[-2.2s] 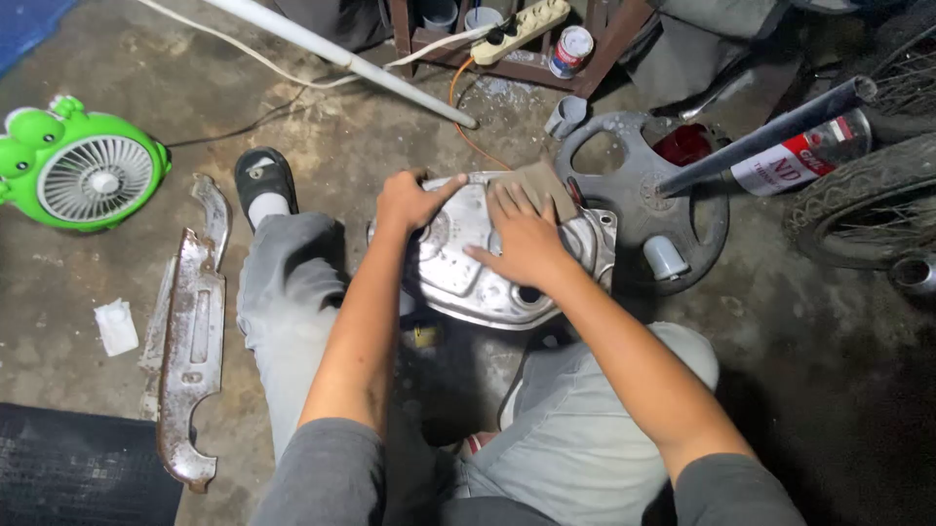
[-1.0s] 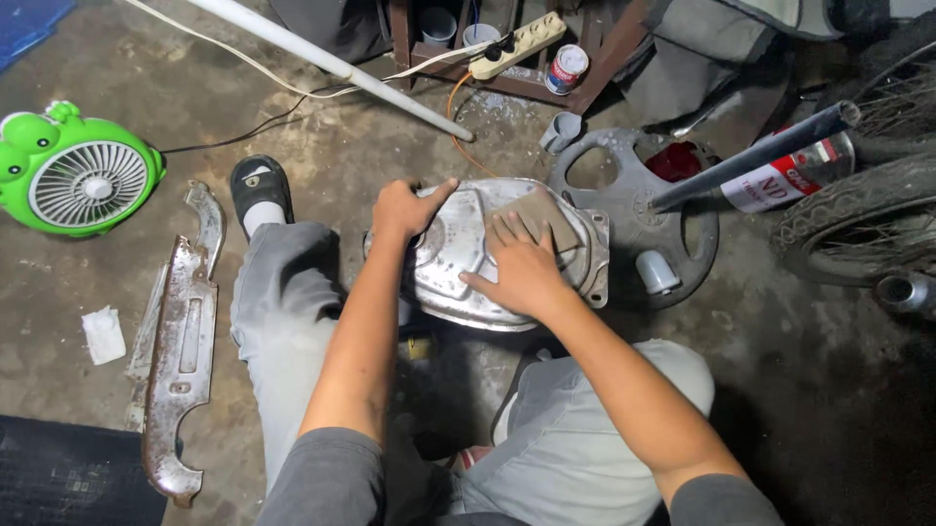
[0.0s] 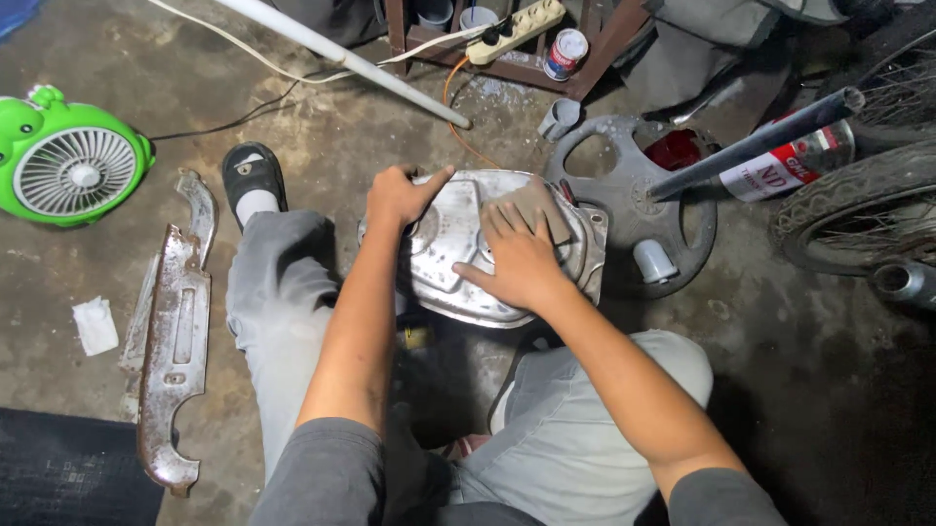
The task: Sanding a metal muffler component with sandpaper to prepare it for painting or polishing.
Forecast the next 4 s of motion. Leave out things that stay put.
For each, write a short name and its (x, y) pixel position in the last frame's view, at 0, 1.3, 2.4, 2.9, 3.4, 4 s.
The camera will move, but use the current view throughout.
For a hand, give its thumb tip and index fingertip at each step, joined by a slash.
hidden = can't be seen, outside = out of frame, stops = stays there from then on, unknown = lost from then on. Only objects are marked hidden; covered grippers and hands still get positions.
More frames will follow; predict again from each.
folded brown sandpaper: (526, 213) (513, 182) (520, 184) (559, 212) (571, 208) (546, 202)
left hand: (449, 172)/(421, 181) (437, 177)/(410, 188) (449, 181)/(422, 188) (431, 176)/(409, 190) (430, 174)/(403, 188) (475, 224)/(438, 199)
right hand: (454, 270)/(486, 217) (447, 245)/(470, 186) (457, 241)/(478, 191) (512, 262)/(510, 218) (554, 239)/(530, 204) (541, 245)/(506, 212)

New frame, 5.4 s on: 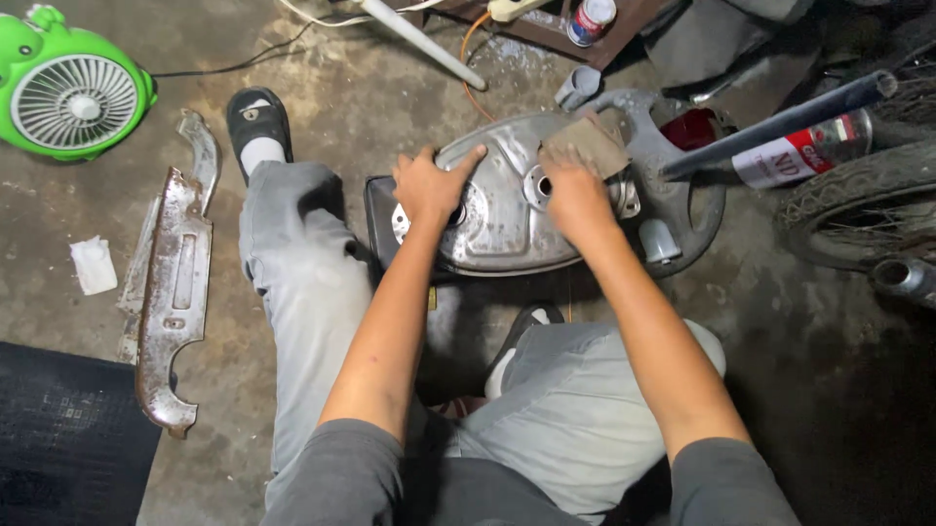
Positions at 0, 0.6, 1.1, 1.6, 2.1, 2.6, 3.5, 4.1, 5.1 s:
silver metal tank with round openings: (515, 197) (512, 198) (515, 196) (505, 167) (513, 163) (518, 157) (527, 155) (521, 153) (519, 163)
folded brown sandpaper: (585, 150) (551, 155) (530, 138) (575, 149) (530, 146) (506, 146) (558, 196) (439, 198) (441, 157)
left hand: (483, 150)/(436, 150) (479, 151)/(438, 153) (474, 148)/(437, 156) (428, 145)/(424, 121) (518, 172)/(479, 101) (508, 161)/(477, 145) (554, 216)/(532, 224) (451, 218)/(438, 225) (447, 149)/(427, 130)
right hand: (553, 183)/(533, 155) (531, 203)/(507, 160) (518, 180)/(490, 148) (612, 139)/(602, 121) (554, 140)/(548, 115) (535, 142)/(529, 129) (581, 132)/(586, 129) (580, 120)/(584, 117) (574, 136)/(578, 135)

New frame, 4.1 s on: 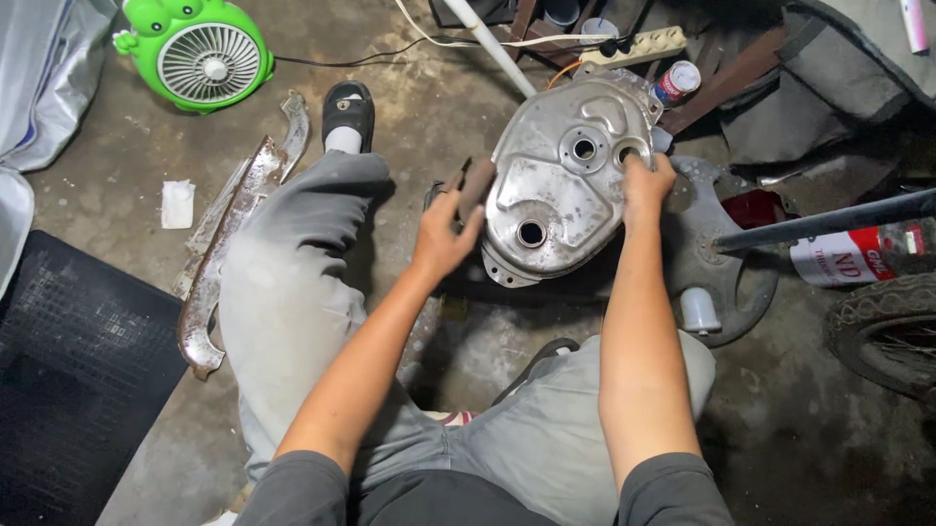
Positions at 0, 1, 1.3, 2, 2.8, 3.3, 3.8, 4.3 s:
silver metal tank with round openings: (567, 178) (561, 183) (575, 190) (516, 207) (524, 207) (527, 202) (540, 200) (536, 204)
folded brown sandpaper: (474, 190) (490, 161) (505, 195) (439, 228) (466, 210) (471, 196) (499, 188) (511, 187)
left hand: (480, 210)/(467, 214) (496, 155)/(483, 135) (512, 188)/(504, 156) (447, 219)/(427, 199) (474, 202)/(457, 173) (476, 195)/(462, 169) (504, 186)/(497, 162) (514, 185)/(507, 159)
right hand: (630, 159)/(635, 157) (621, 172)/(625, 171) (637, 189)/(638, 190) (572, 174)/(592, 175) (535, 206)/(583, 196) (521, 209)/(551, 189) (532, 221)/(536, 198) (531, 218)/(539, 200)

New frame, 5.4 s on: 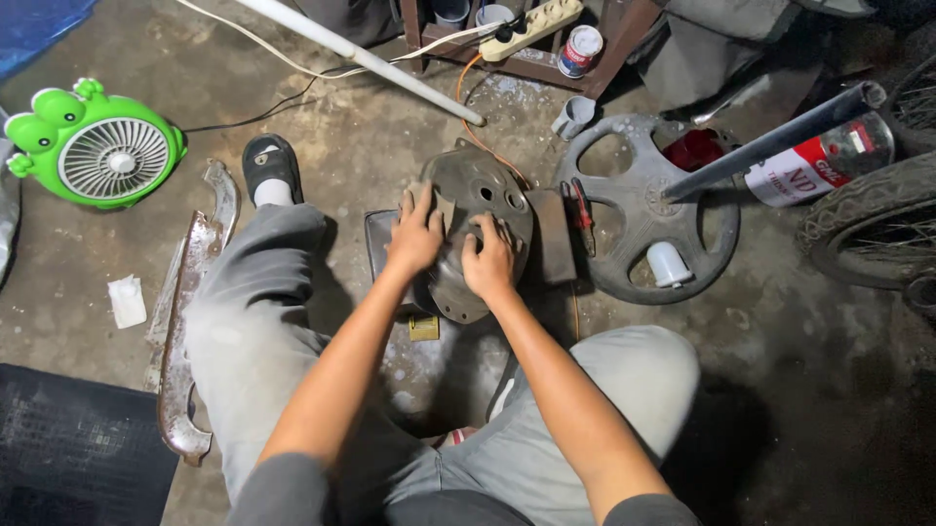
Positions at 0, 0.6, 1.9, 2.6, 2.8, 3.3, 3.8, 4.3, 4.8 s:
folded brown sandpaper: (436, 212) (429, 202) (429, 205) (433, 238) (432, 197) (432, 217) (446, 170) (439, 245) (437, 197)
left hand: (437, 212)/(430, 185) (434, 202)/(425, 176) (436, 211)/(428, 184) (451, 254)/(420, 220) (452, 203)/(426, 179) (445, 227)/(426, 197) (452, 185)/(446, 152) (460, 271)/(426, 230) (458, 205)/(431, 182)

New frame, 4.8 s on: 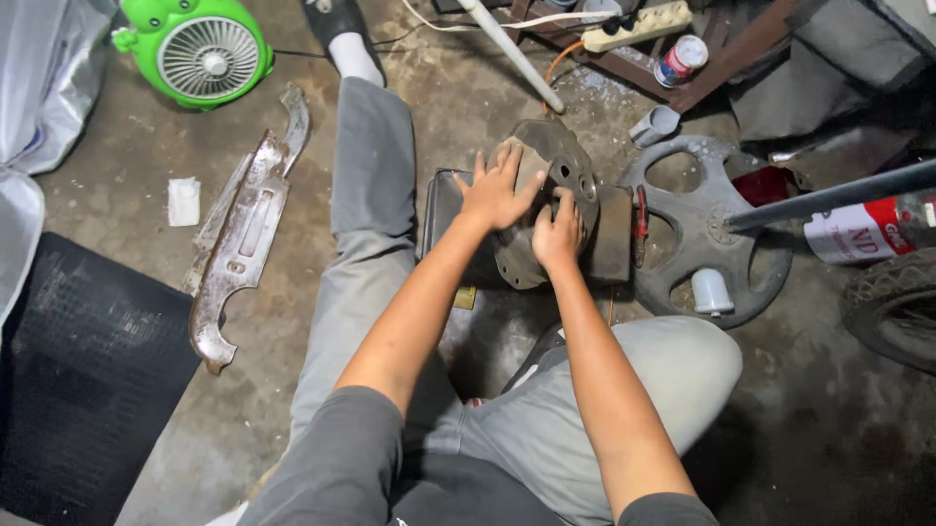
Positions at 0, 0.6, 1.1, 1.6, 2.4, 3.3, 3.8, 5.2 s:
folded brown sandpaper: (521, 165) (530, 151) (529, 156) (524, 170) (529, 154) (524, 171) (527, 206) (532, 141)
left hand: (541, 179)/(517, 149) (547, 165)/(529, 136) (542, 166)/(528, 137) (544, 189)/(521, 147) (555, 168)/(528, 133) (553, 193)/(527, 156) (552, 238)/(524, 189) (559, 153)/(533, 128)

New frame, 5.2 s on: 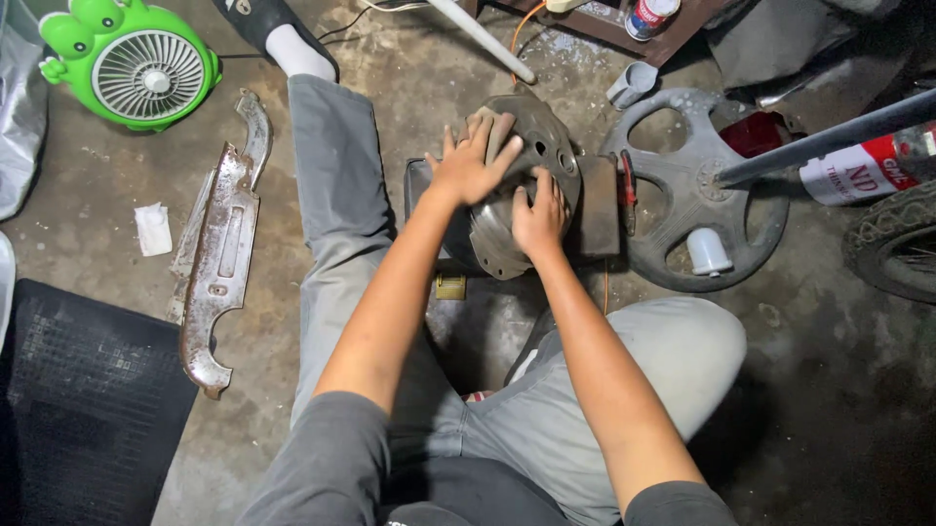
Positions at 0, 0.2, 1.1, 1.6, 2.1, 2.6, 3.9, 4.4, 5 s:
folded brown sandpaper: (490, 134) (482, 195) (490, 131) (489, 151) (485, 189) (481, 180) (493, 163) (462, 160) (460, 154)
left hand: (518, 146)/(489, 119) (521, 227)/(481, 169) (534, 144)/(495, 113) (527, 179)/(488, 131) (530, 217)/(477, 168) (529, 207)/(477, 158) (526, 193)/(489, 145) (520, 185)/(466, 141) (523, 185)/(462, 135)

